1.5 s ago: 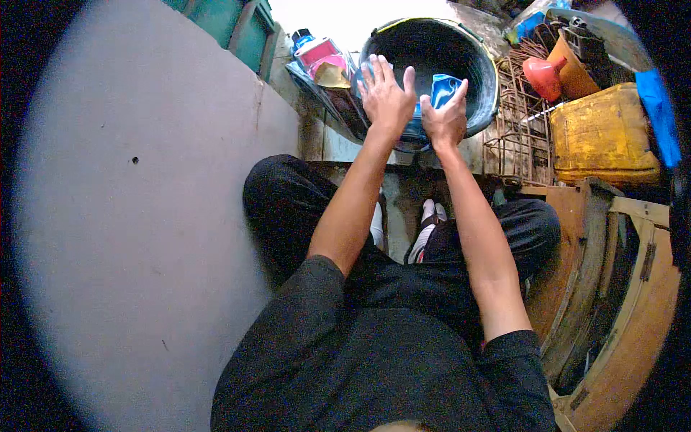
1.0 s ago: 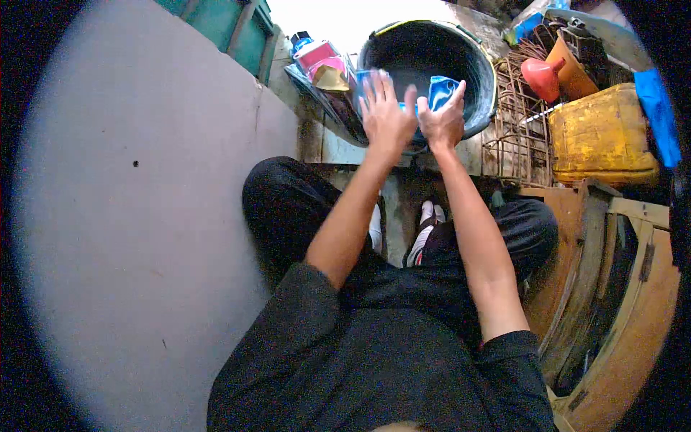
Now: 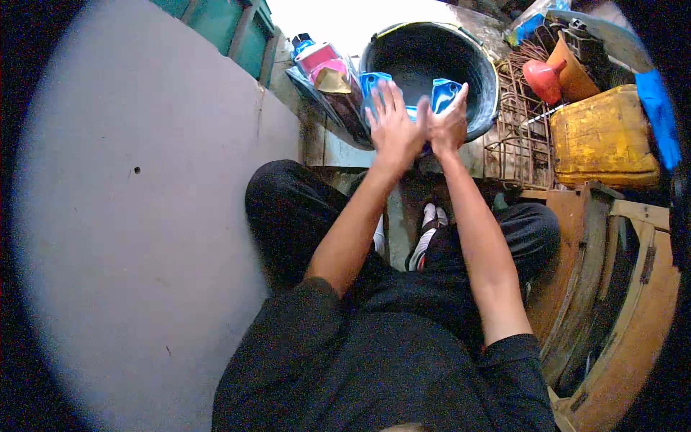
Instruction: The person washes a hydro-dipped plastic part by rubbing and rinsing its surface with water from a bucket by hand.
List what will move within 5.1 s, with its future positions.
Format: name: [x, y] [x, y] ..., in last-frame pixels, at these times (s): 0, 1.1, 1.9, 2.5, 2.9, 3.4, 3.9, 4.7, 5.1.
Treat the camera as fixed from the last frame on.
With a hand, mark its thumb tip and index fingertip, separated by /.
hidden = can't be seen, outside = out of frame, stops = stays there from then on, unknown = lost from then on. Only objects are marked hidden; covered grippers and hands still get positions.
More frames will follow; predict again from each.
left hand: [426, 101]/[387, 84] [436, 135]/[393, 114] unknown

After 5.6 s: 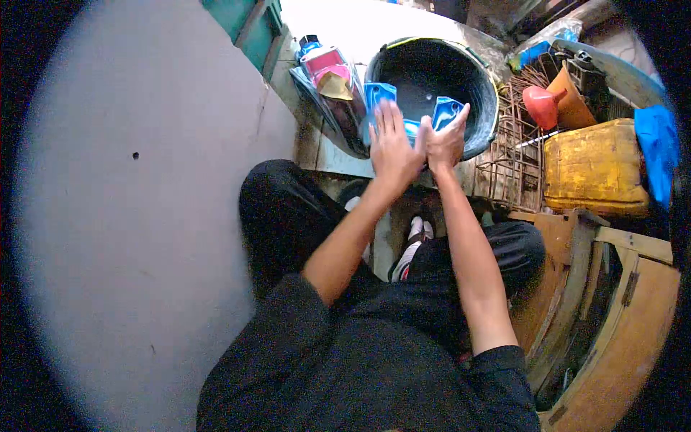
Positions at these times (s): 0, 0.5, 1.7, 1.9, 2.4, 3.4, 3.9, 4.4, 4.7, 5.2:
small dark scrubbing pad: hidden hidden hidden hidden [393, 80] [426, 92] [417, 62] [393, 95] [395, 103] [380, 84]
left hand: [426, 126]/[388, 104] [425, 139]/[395, 113] [420, 140]/[396, 113] [402, 101]/[382, 83] [383, 57]/[393, 61] [426, 91]/[420, 91] [431, 47]/[421, 65] [399, 101]/[398, 90] [413, 117]/[397, 94] [406, 104]/[381, 81]

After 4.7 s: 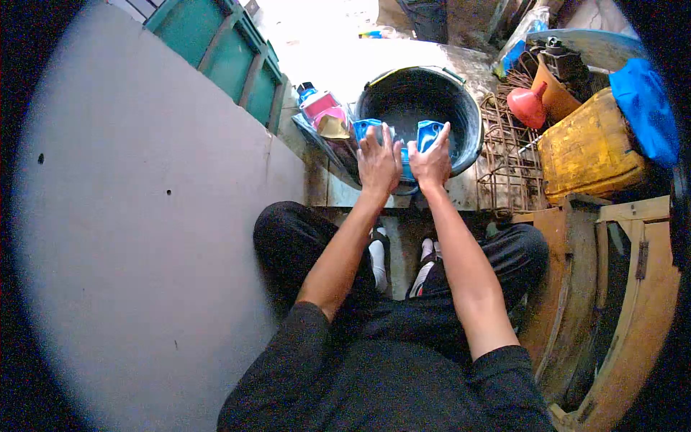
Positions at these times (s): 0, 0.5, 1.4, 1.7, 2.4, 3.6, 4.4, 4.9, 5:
small dark scrubbing pad: [380, 135] [365, 120] [379, 139] [378, 141] [374, 137] [392, 151] [384, 153] [379, 154] hidden
left hand: [398, 144]/[381, 126] [390, 134]/[366, 117] [407, 156]/[378, 136] [414, 162]/[377, 140] [412, 150]/[373, 133] [413, 169]/[392, 146] unknown

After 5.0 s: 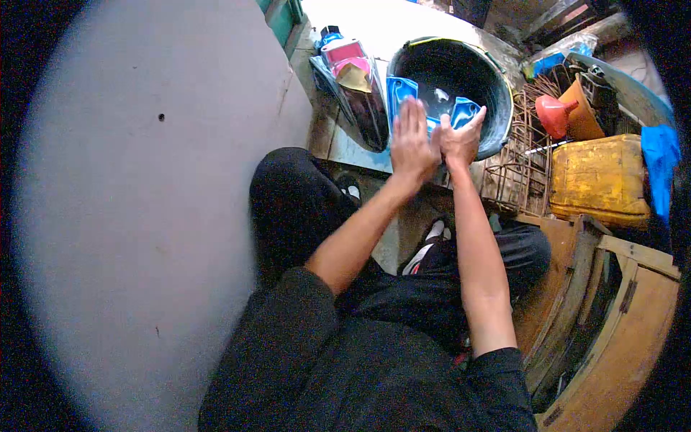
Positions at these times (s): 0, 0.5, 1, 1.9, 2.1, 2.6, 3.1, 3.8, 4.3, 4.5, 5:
left hand: [438, 129]/[414, 102] [438, 114]/[409, 89] [436, 144]/[414, 116] [432, 126]/[408, 101] [433, 142]/[410, 115] [432, 139]/[406, 111] [428, 127]/[397, 104] [425, 119]/[395, 99] [429, 150]/[412, 122] [423, 131]/[401, 106] [428, 141]/[409, 115]

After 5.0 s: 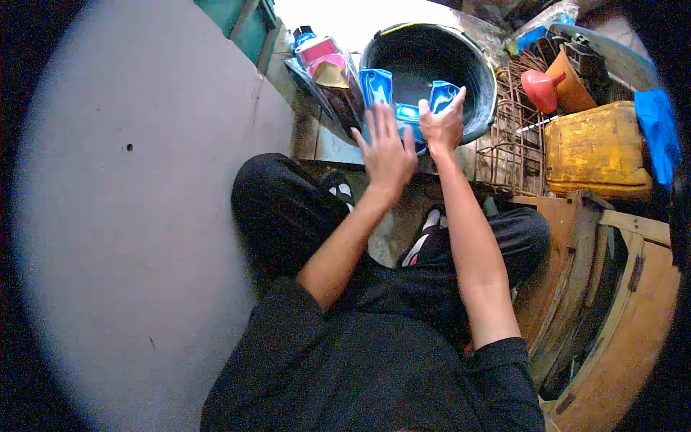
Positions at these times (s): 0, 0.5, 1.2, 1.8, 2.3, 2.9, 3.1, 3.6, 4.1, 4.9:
left hand: [407, 129]/[384, 105] [415, 147]/[393, 119] [422, 158]/[395, 130] [417, 130]/[389, 106] [410, 150]/[400, 124] [407, 126]/[389, 103] [405, 129]/[383, 106] [404, 116]/[368, 87] [401, 127]/[365, 97] [402, 121]/[365, 92]

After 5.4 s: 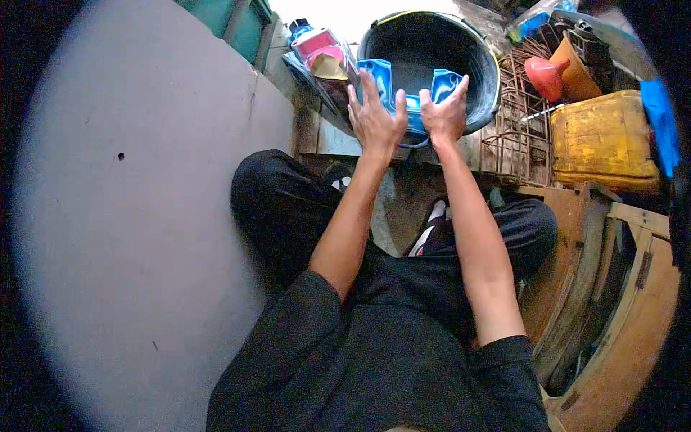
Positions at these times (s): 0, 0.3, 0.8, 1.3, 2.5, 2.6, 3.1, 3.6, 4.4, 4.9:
left hand: [403, 96]/[360, 68] [403, 100]/[361, 73] [405, 113]/[367, 84] [408, 116]/[369, 84] [413, 136]/[386, 107] [408, 133]/[390, 107] [403, 120]/[386, 95] [413, 122]/[396, 93] [405, 112]/[384, 88] [404, 79]/[382, 60]

